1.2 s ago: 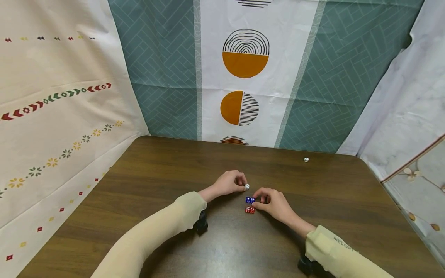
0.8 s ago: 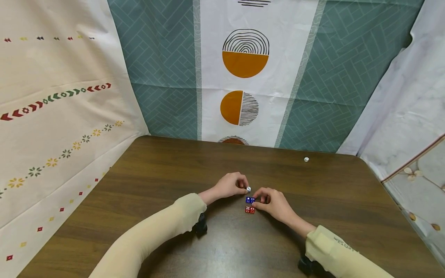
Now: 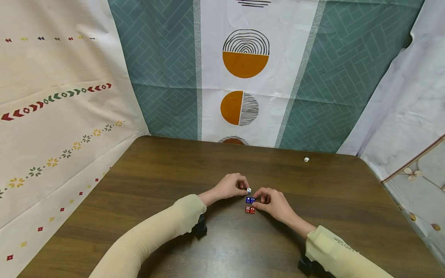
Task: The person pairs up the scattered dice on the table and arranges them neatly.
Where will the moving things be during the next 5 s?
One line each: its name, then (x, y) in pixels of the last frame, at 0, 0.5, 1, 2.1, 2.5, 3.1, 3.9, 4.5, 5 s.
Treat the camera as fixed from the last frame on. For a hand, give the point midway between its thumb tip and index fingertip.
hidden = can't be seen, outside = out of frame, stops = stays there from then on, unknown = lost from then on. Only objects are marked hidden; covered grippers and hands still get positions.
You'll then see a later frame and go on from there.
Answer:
white die: (307, 160) (307, 160) (307, 160) (307, 160) (307, 160) (307, 160) (307, 160) (304, 160) (298, 165)
right hand: (251, 203) (251, 203) (251, 203) (254, 201) (276, 181) (296, 168) (302, 161) (300, 164) (294, 166)

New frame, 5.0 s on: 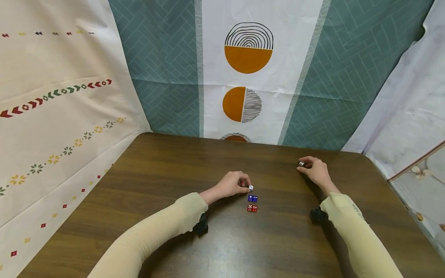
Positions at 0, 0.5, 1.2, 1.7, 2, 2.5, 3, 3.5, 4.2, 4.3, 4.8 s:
white die: (302, 164) (300, 166) (283, 172) (277, 175) (277, 176) (268, 181) (259, 186) (255, 188) stops
right hand: (297, 164) (297, 166) (281, 171) (275, 177) (276, 179) (267, 183) (257, 189) (254, 190) stops

